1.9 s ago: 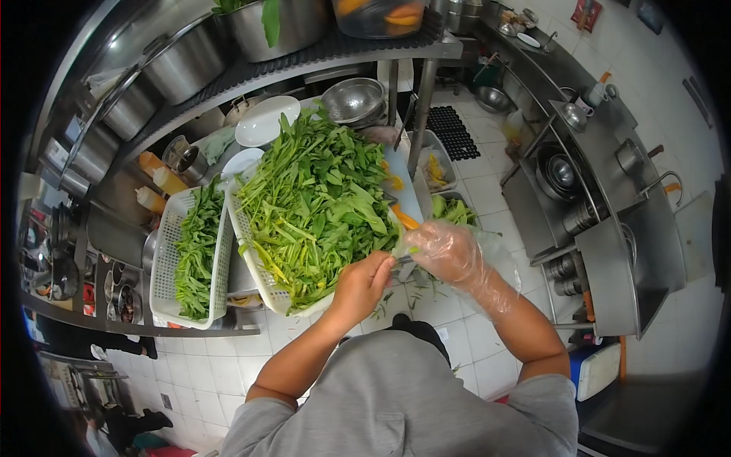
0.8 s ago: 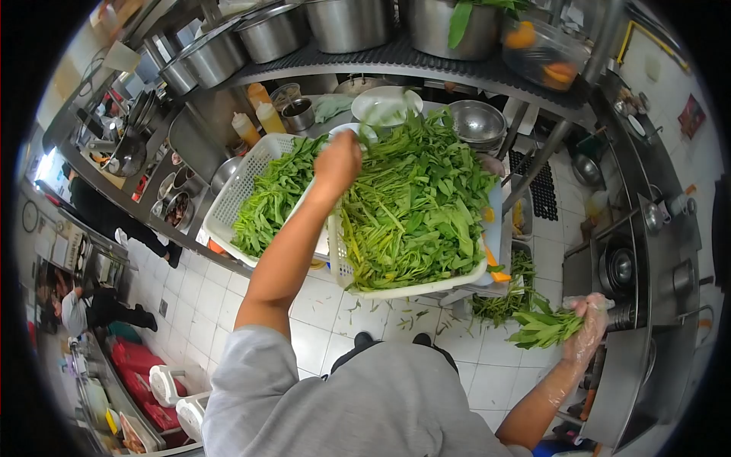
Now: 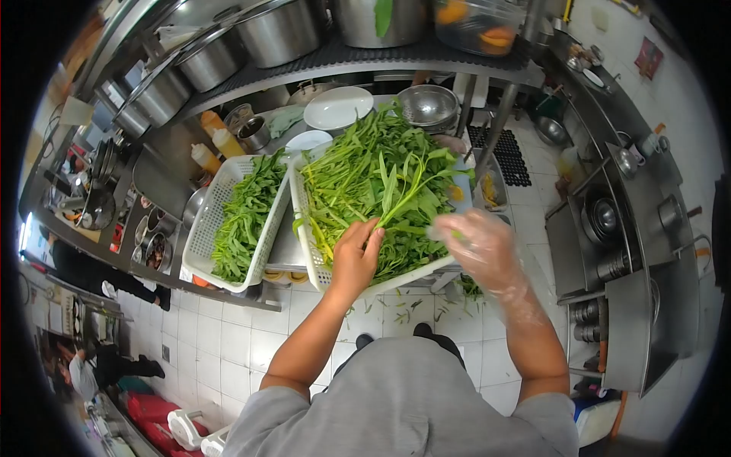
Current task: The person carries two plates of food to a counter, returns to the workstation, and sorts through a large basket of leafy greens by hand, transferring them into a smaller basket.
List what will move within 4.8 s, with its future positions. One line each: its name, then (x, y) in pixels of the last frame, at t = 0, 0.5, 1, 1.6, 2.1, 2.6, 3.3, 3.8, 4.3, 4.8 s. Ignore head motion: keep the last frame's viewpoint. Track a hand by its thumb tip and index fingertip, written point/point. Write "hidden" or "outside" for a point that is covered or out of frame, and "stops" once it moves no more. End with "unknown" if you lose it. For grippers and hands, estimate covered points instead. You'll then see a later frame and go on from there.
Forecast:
bunch of leafy greens: (468, 280) (464, 216) (516, 217) (466, 284) (473, 248) (500, 240) (521, 312) (497, 309) (474, 308) (446, 305)
leafy green stalk: (402, 200) (401, 224) (379, 222) (393, 231) (389, 241) (405, 242) (517, 209) hidden hidden hidden
leafy green stalk: hidden hidden hidden hidden hidden hidden hidden hidden (302, 153) (333, 207)
left hand: (380, 230)/(379, 219) (389, 251)/(389, 246) (365, 231)/(376, 232) (390, 244)/(383, 243) (387, 252)/(387, 258) (384, 244)/(388, 248) (505, 220)/(499, 196) (349, 182)/(347, 183) (289, 194)/(293, 182) (313, 238)/(319, 231)
right hand: (449, 230)/(447, 220) (408, 230)/(402, 221) (548, 166)/(544, 162) (427, 247)/(430, 242) (402, 254)/(399, 246) (530, 182)/(526, 184) (545, 268)/(539, 267) (536, 276)/(529, 265) (467, 254)/(461, 247) (451, 254)/(451, 250)

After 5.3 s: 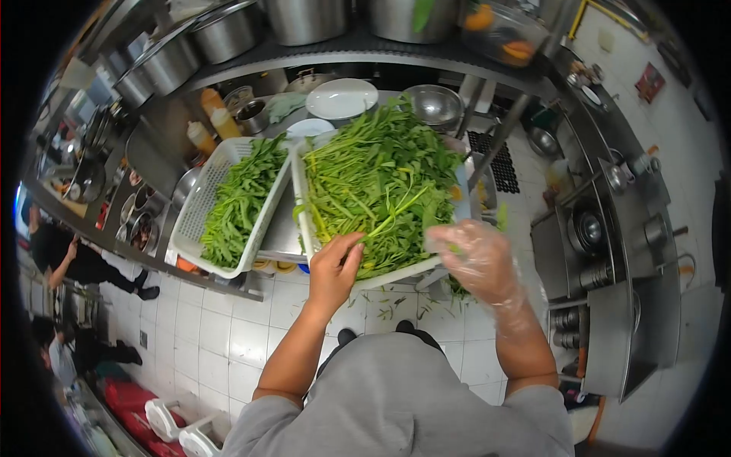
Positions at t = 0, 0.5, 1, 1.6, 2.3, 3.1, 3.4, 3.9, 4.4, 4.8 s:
bunch of leafy greens: (468, 274) (498, 249) (567, 264) (548, 297) (502, 289) (467, 217) (482, 203) (504, 180) (467, 224) (438, 236)
leafy green stalk: (395, 213) (424, 245) (508, 223) hidden hidden hidden hidden hidden hidden hidden
leafy green stalks: hidden hidden hidden hidden (370, 194) (379, 244) (376, 245) (381, 230) (374, 247) (390, 241)
left hand: (360, 244)/(361, 233) (401, 262)/(407, 257) (497, 248)/(493, 225) (329, 154)/(326, 145) (360, 219)/(363, 223) (369, 246)/(367, 252) (368, 248)/(367, 251) (354, 259)/(350, 252) (345, 267)/(346, 264) (361, 267)/(365, 265)
right hand: (445, 242)/(440, 228) (457, 237)/(454, 224) (613, 225)/(608, 221) (589, 262)/(585, 261) (526, 232)/(519, 239) (397, 235)/(392, 227) (386, 246)/(386, 243) (528, 139)/(516, 135) (413, 227)/(408, 219) (457, 172)/(451, 177)

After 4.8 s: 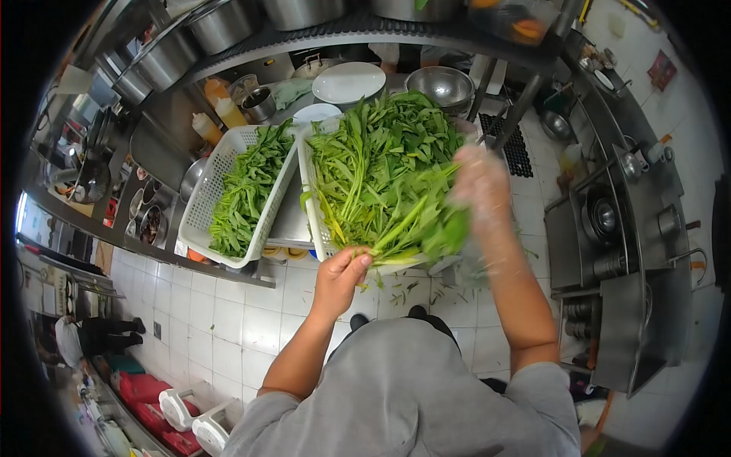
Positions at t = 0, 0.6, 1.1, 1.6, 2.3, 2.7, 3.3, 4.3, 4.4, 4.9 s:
bunch of leafy greens: (448, 223) (586, 273) (553, 298) (505, 286) (474, 271) (464, 254) (426, 210) (421, 211) (417, 211) (412, 224)
leafy green stalks: (397, 228) (535, 212) hidden hidden hidden hidden hidden hidden hidden hidden
leafy green stalks: hidden hidden hidden (381, 200) (408, 221) (408, 232) stops
left hand: (368, 255)/(372, 253) (513, 219)/(513, 194) (387, 247)/(380, 232) (371, 206)/(362, 175) (391, 220)/(396, 211) (301, 331)/(303, 338) (330, 436)/(332, 441) (342, 432)/(343, 436) (343, 430)/(343, 434) (289, 310)/(283, 311)
right hand: (467, 155)/(461, 161) (653, 248)/(648, 246) (608, 243)/(600, 254) (546, 223)/(537, 230) (435, 224)/(434, 205) (446, 201)/(451, 192) (413, 197)/(418, 190) (405, 201)/(407, 193) (399, 200)/(402, 187) (394, 209)/(393, 200)

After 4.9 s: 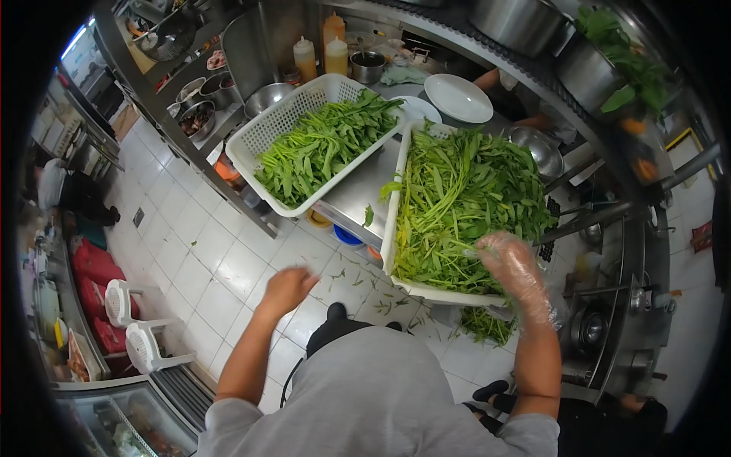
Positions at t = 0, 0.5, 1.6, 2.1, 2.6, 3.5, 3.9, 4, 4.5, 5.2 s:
bunch of leafy greens: (491, 272) (492, 277) (490, 273) (510, 290) (534, 281) (552, 327) (513, 361) (509, 357) (506, 349) (544, 309)
leafy green stalks: (455, 267) (462, 250) (467, 239) (466, 249) hidden hidden hidden hidden hidden hidden
thin green stalk: hidden hidden hidden hidden hidden hidden hidden hidden (446, 229) (496, 257)
left hand: (315, 285)/(306, 282) (457, 258)/(459, 248) (454, 258)/(452, 251) (443, 259)/(448, 248) (529, 311)/(525, 297) (442, 261)/(442, 247) (439, 257)/(439, 243) (439, 252)/(439, 240) (446, 223)/(442, 222) (471, 255)/(467, 251)
right hand: (484, 251)/(485, 242) (482, 257)/(483, 248) (481, 247)/(478, 238) (550, 226)/(541, 218) (553, 217)/(549, 220) (604, 312)/(600, 303) (568, 325)/(562, 322) (564, 320)/(558, 324) (557, 303)/(549, 302) (531, 278)/(535, 266)

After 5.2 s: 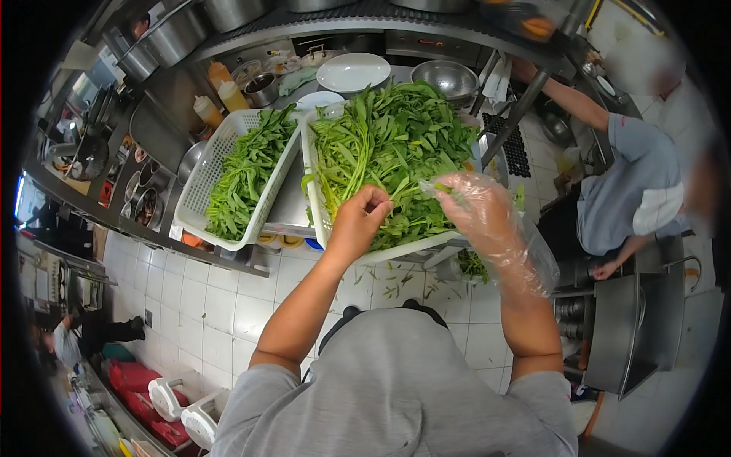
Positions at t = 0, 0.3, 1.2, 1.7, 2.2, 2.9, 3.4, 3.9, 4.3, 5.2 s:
bunch of leafy greens: (480, 217) (473, 221) (437, 246) (567, 248) (537, 275) (508, 262) (509, 280) (497, 273) (488, 271) (475, 244)
curved green stalk: hidden hidden hidden hidden hidden (382, 195) (395, 207) (407, 207) (399, 205) hidden
left hand: (390, 203)/(385, 200) (399, 207)/(394, 206) (413, 213)/(412, 214) (476, 260)/(482, 245) (400, 213)/(400, 203) (409, 225)/(404, 218) (384, 235)/(389, 228) (388, 201)/(389, 196) (371, 188)/(375, 179) (460, 213)/(464, 201)
right hand: (445, 193)/(445, 179) (431, 197)/(430, 185) (433, 193)/(434, 195) (616, 213)/(608, 209) (574, 229)/(567, 227) (531, 214)/(520, 217) (529, 234)/(517, 239) (511, 227)/(502, 233) (500, 222)/(492, 230) (494, 193)/(496, 185)

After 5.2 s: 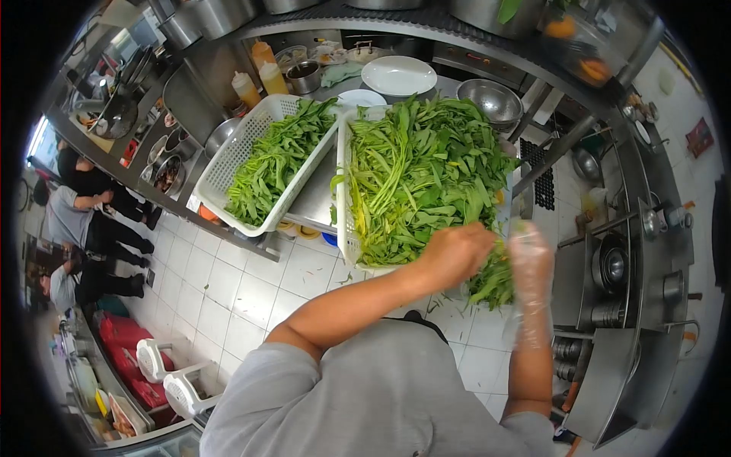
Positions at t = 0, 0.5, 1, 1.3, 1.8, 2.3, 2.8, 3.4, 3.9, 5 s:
bunch of leafy greens: (493, 278) (578, 326) (525, 306) (501, 288) (500, 241) (503, 250) (490, 256) (489, 267) (612, 297) (286, 167)
leafy green stalks: hidden hidden (393, 127) (416, 170) (423, 189) (410, 183) (428, 198) (428, 237) (507, 225) hidden
left hand: (487, 246)/(493, 235) (417, 181)/(411, 168) (379, 162)/(382, 166) (393, 193)/(393, 197) (400, 217)/(399, 216) (392, 202)/(400, 207) (404, 228)/(405, 229) (399, 237)/(405, 244) (487, 229)/(486, 234) (259, 305)/(265, 302)
right hand: (522, 232)/(526, 224) (620, 306)/(615, 302) (561, 253)/(553, 253) (488, 239)/(489, 224) (429, 227)/(424, 218) (462, 244)/(462, 242) (501, 202)/(503, 198) (465, 225)/(465, 218) (647, 278)/(639, 276) (264, 139)/(283, 127)

